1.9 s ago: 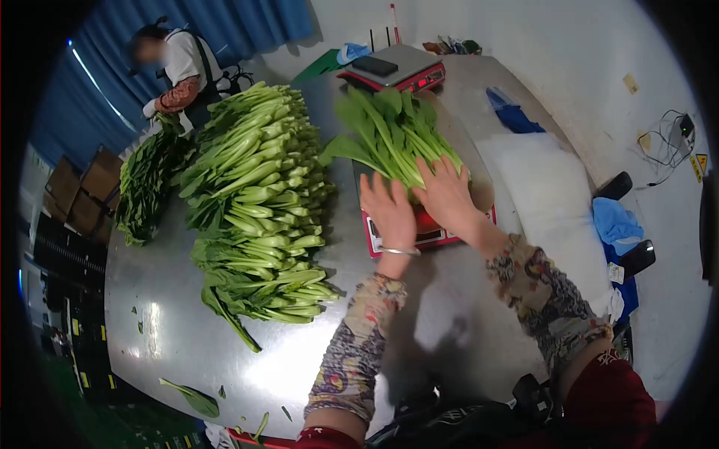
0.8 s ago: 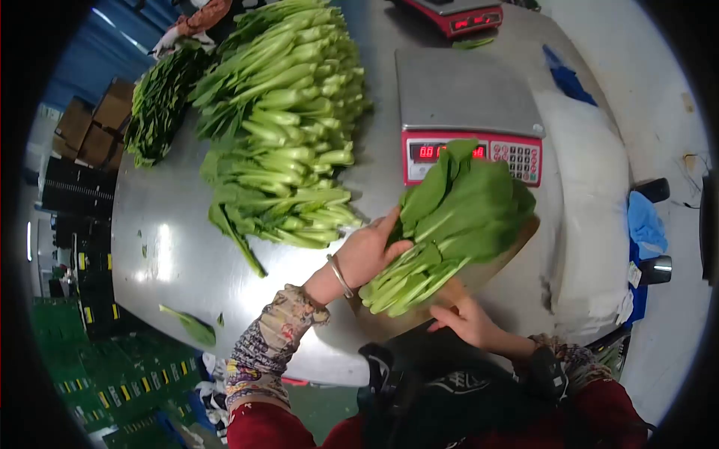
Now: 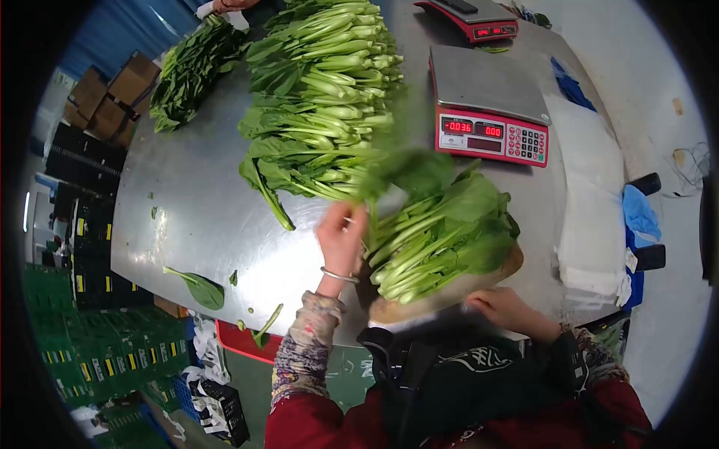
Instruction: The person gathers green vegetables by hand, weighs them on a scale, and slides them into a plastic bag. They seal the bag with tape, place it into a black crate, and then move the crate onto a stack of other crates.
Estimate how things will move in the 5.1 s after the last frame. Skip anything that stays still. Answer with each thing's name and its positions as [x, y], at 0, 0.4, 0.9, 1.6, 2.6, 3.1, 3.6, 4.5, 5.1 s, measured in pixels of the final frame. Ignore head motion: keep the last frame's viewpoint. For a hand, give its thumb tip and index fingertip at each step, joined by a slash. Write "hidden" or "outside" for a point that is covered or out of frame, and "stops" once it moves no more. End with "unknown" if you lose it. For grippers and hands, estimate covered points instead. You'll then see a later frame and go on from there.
flexible brown plastic sheet: [449, 272] [439, 271] [482, 297] [624, 336] [611, 271] [603, 262] [609, 220] [540, 106] [519, 111]
bunch of leafy greens: [440, 238] [445, 235] [486, 290] [625, 330] [612, 272] [606, 251] [617, 218] [505, 249] [519, 297]
clear plastic bag: hidden hidden hidden [603, 242] [617, 257] [606, 265] [625, 270] [507, 265] [512, 303]
leafy green stalk: [399, 174] [294, 186] hidden hidden hidden hidden hidden hidden hidden
left hand: [361, 209]/[356, 210] [405, 222]/[403, 214] [453, 282]/[460, 278] [590, 256]/[591, 253] [614, 347]/[618, 345] [596, 274]/[601, 283] [573, 238]/[589, 279] [471, 298]/[501, 301] [481, 374]/[478, 382]
right hand: [474, 306]/[470, 297] [477, 287]/[454, 264] [474, 312]/[457, 270] [620, 349]/[637, 330] [612, 294]/[620, 277] [606, 266]/[612, 228] [648, 266]/[647, 251] [579, 172]/[578, 154] [525, 365]/[522, 359]

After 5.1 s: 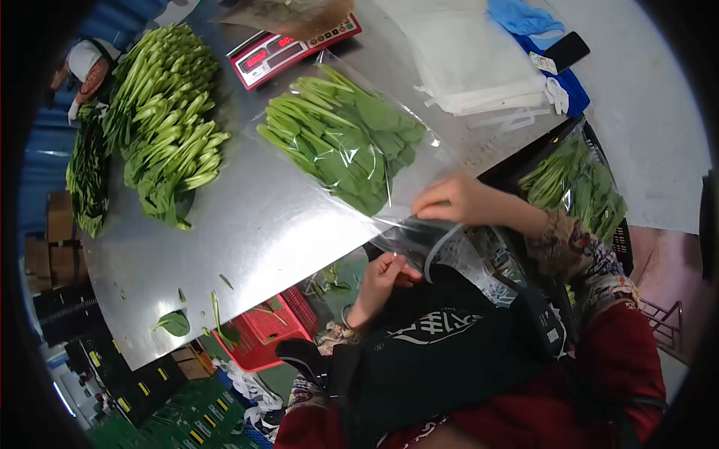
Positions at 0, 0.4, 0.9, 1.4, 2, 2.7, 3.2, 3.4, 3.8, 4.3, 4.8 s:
bunch of leafy greens: [343, 135] [343, 135] [343, 135] [349, 147] [345, 142] [381, 167] [614, 213] [579, 182] [579, 182] hidden hidden
clear plastic bag: [359, 157] [369, 165] [362, 172] [357, 167] [348, 154] [378, 171] [613, 213] [579, 182] [579, 182] hidden hidden
thin white tape backing strip: [442, 245] [476, 233] hidden hidden hidden hidden hidden hidden hidden hidden hidden
left hand: [400, 256]/[407, 267] [387, 271]/[395, 276] [354, 289]/[353, 293] [354, 264]/[357, 247] [327, 206]/[304, 178] [342, 198]/[310, 177] [564, 189]/[553, 159] [319, 139]/[313, 141] [187, 217]/[174, 224] [177, 180]/[180, 186] [177, 167]/[183, 178]
right hand: [426, 216]/[420, 210] [426, 298]/[425, 291] [514, 278]/[502, 269] [450, 188]/[437, 183] [427, 168]/[432, 181] [435, 122]/[423, 131] [659, 221]/[655, 201] [615, 176]/[609, 159] [312, 125]/[307, 129] [183, 185]/[199, 163] [184, 169]/[199, 138]

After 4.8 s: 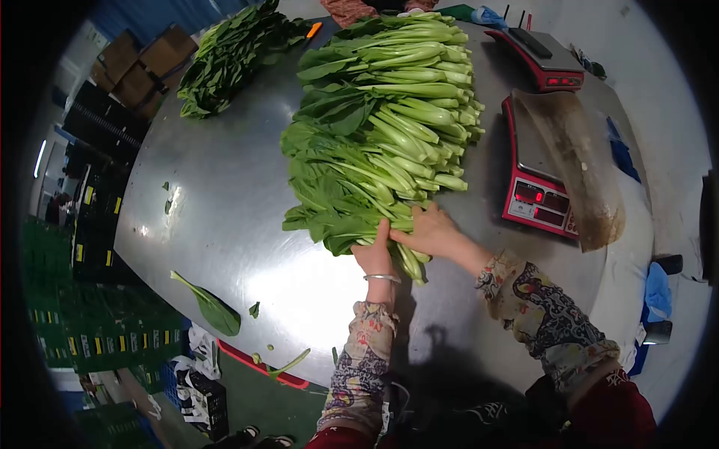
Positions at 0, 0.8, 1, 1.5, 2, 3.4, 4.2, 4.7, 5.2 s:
flexible brown plastic sheet: [575, 166] [575, 166] [575, 166] [575, 166] [575, 166] [575, 166] [596, 217] [567, 328] [626, 371]
bunch of leafy greens: [354, 228] [354, 388] [319, 406] [331, 441] [644, 168] [636, 185] [618, 199] [588, 339] [634, 376]
large pile of leafy greens: [388, 129] [380, 240] [382, 219] stops
left hand: [382, 218]/[368, 223] [387, 395]/[375, 376] [382, 421]/[381, 402] outside/[403, 426] [646, 201]/[622, 179] [551, 282]/[547, 262] [572, 208]/[566, 201] [555, 334]/[568, 321] [616, 329]/[617, 323]
right hand: [391, 234]/[422, 206] [409, 417]/[401, 382] [412, 448]/[405, 415] outside [648, 228]/[661, 188] [554, 239]/[541, 210] [612, 233]/[608, 226] [568, 343]/[573, 316] [612, 407]/[632, 383]

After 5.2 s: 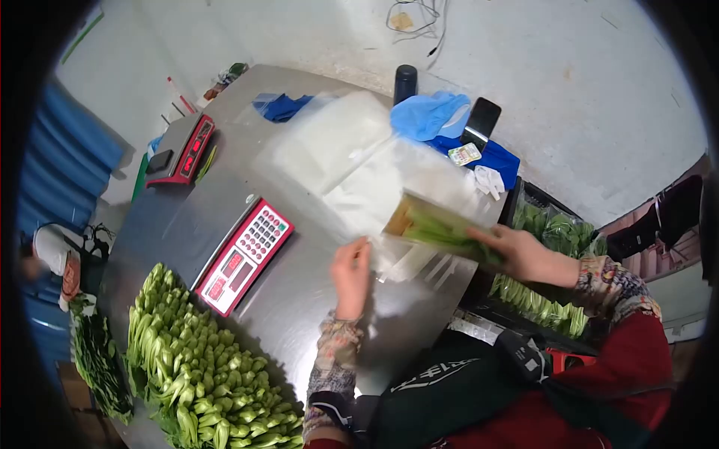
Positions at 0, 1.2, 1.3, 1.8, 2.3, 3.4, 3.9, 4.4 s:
flexible brown plastic sheet: [449, 232] [425, 229] [419, 240] [380, 319] [341, 361] [181, 193] [224, 233] [224, 233]
bunch of leafy greens: [452, 233] [421, 222] [415, 232] [373, 310] [332, 327] [323, 313] [329, 318] [329, 318]
clear plastic bag: [388, 208] [379, 198] [364, 218] [374, 321] [360, 387] [334, 335] [357, 339] [375, 348]
left hand: [367, 247]/[364, 241] [461, 307]/[457, 292] [387, 292]/[338, 282] [380, 326]/[397, 307] [300, 388]/[343, 344] [349, 375]/[351, 350] [420, 379]/[430, 378] [414, 401]/[431, 401]
right hand: [492, 265]/[470, 230] [461, 255]/[452, 216] [461, 268]/[451, 227] [411, 332]/[375, 300] [368, 395]/[305, 362] [256, 235]/[228, 226] [380, 331]/[374, 326] [453, 405]/[454, 401]

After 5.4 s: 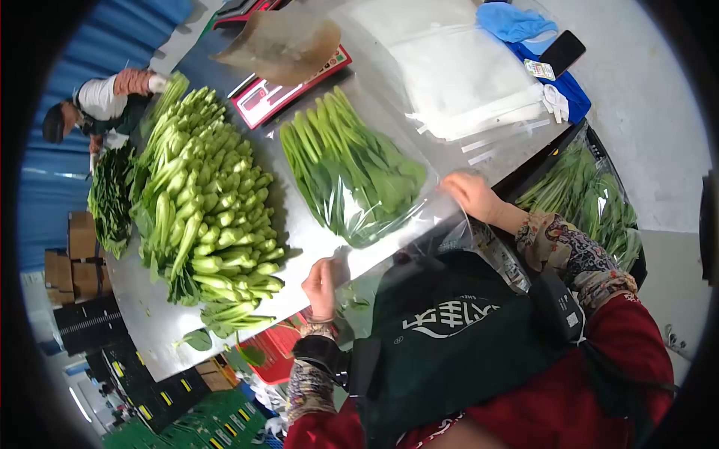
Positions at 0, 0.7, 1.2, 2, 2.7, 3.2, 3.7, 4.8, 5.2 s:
bunch of leafy greens: [348, 171] [357, 170] [366, 170] [596, 202] [583, 207] [550, 218] hidden hidden hidden
clear plastic bag: [359, 185] [361, 170] [388, 162] [600, 202] [585, 207] [550, 218] hidden hidden hidden
bunch of leafy greens: hidden hidden hidden hidden hidden hidden [166, 246] [108, 215] [220, 32]
left hand: [332, 265]/[335, 263] [301, 238]/[280, 222] [347, 207]/[332, 181] [567, 235]/[566, 213] [554, 215]/[550, 188] [256, 301]/[254, 297] [211, 279]/[222, 285] [139, 210]/[141, 206] [242, 26]/[244, 32]
right hand: [448, 190]/[444, 188] [440, 201]/[438, 214] [420, 176]/[395, 166] [625, 209]/[616, 217] [592, 184]/[594, 165] [503, 152]/[499, 146] [197, 235]/[152, 225] [137, 211]/[130, 179] [240, 21]/[242, 16]

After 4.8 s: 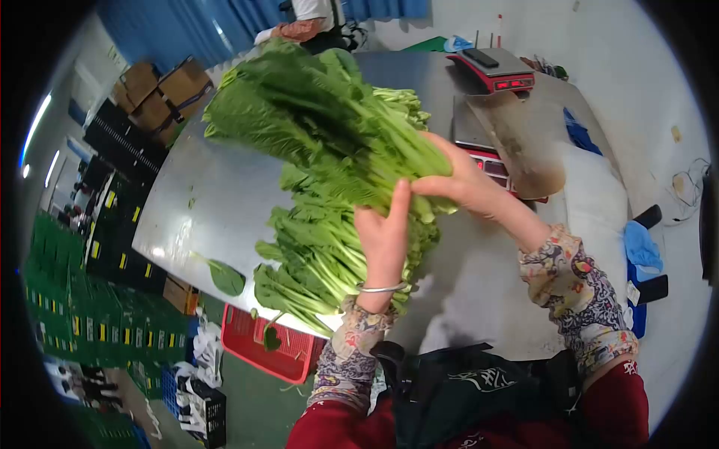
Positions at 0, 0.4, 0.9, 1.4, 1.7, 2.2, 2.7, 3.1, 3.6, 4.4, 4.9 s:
flexible brown plastic sheet: [517, 144] [517, 144] [517, 144] [517, 144] [517, 144] [517, 148] [512, 235] [500, 275] stops
bunch of leafy greens: [331, 129] [513, 102] [505, 124] [514, 131] [514, 131] [510, 139] [505, 230] [501, 273] stops
leafy green stalk: hidden hidden [473, 130] [485, 104] [374, 133] hidden hidden hidden hidden hidden hidden
left hand: [403, 183]/[393, 175] [540, 127]/[528, 125] [519, 146]/[512, 153] [505, 131]/[500, 128] [369, 131]/[343, 137] [496, 158]/[482, 159] [475, 244]/[469, 250] [421, 182]/[414, 180] [383, 154]/[386, 149] [368, 165]/[378, 159] [473, 270]/[498, 263]
right hand: [414, 187]/[407, 140] [549, 128]/[542, 117] [520, 144]/[535, 127] [539, 130]/[543, 121] [551, 129]/[552, 127] [544, 131]/[547, 139] [551, 226]/[554, 225] [550, 283]/[550, 278] [551, 296]/[549, 297] [542, 306]/[539, 290] [537, 301]/[534, 288]

